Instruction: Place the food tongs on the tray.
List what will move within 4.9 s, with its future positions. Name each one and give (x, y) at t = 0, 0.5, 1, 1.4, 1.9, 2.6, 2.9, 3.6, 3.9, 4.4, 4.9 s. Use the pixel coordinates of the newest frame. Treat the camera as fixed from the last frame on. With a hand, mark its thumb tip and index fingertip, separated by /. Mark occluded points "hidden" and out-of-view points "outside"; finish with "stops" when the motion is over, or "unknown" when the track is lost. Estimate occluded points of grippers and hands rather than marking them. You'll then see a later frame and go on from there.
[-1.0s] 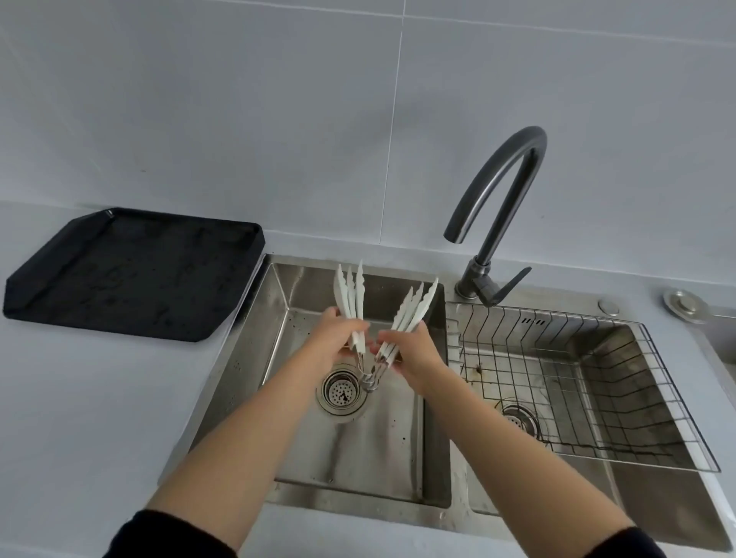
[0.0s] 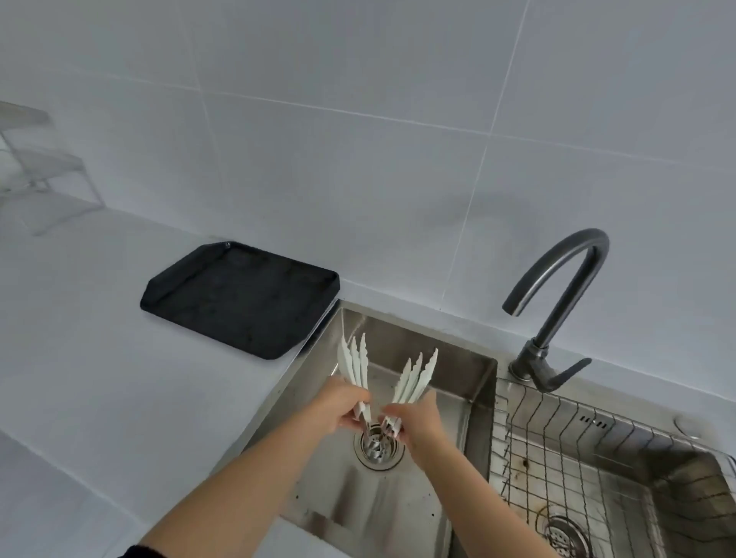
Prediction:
white food tongs: (378, 397) (312, 336) (217, 285) (214, 281) (221, 274) (222, 271) stops
white food tongs: (378, 397) (305, 333) (202, 277) (202, 272) (212, 265) (214, 261) (216, 255) (266, 291) (278, 290) (288, 289) (284, 286)
white food tongs: (378, 397) (310, 335) (213, 283) (210, 279) (218, 272) (221, 266) (225, 261) (273, 296) (285, 295) (294, 294) (289, 290)
left hand: (370, 403)/(366, 396) (298, 341)/(294, 332) (201, 287)/(203, 279) (197, 282)/(201, 276) (207, 275)/(209, 270) (207, 269)/(209, 264) (214, 265)/(217, 260) (264, 299)/(265, 295) (272, 301)/(274, 296) (281, 297)/(285, 293) (280, 296)/(282, 291)
right hand: (378, 412)/(409, 388) (300, 351)/(344, 319) (199, 296)/(250, 279) (197, 287)/(247, 275) (211, 280)/(247, 271) (211, 272)/(257, 268) (220, 264)/(256, 256) (271, 305)/(285, 304) (282, 304)/(294, 301) (294, 299)/(325, 292) (292, 296)/(307, 288)

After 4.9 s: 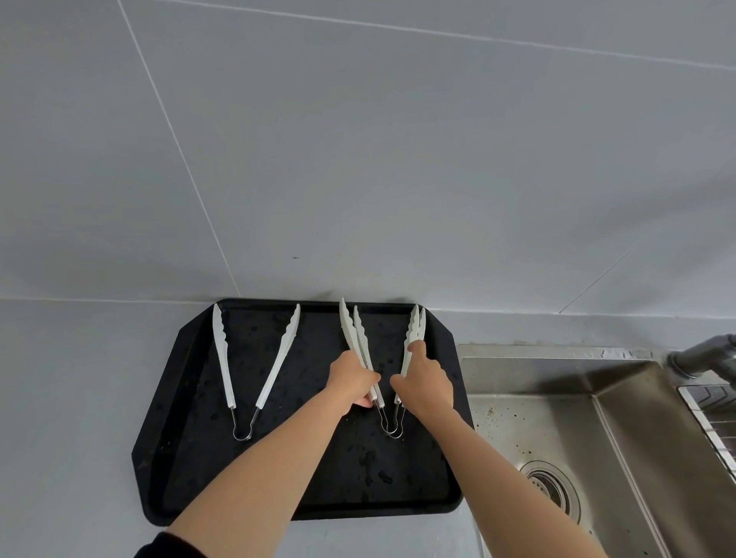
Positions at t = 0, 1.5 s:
white food tongs: (385, 364) (328, 417)
left hand: (379, 379)/(368, 366) (297, 402)/(284, 420)
right hand: (402, 376)/(410, 350) (368, 403)/(369, 420)

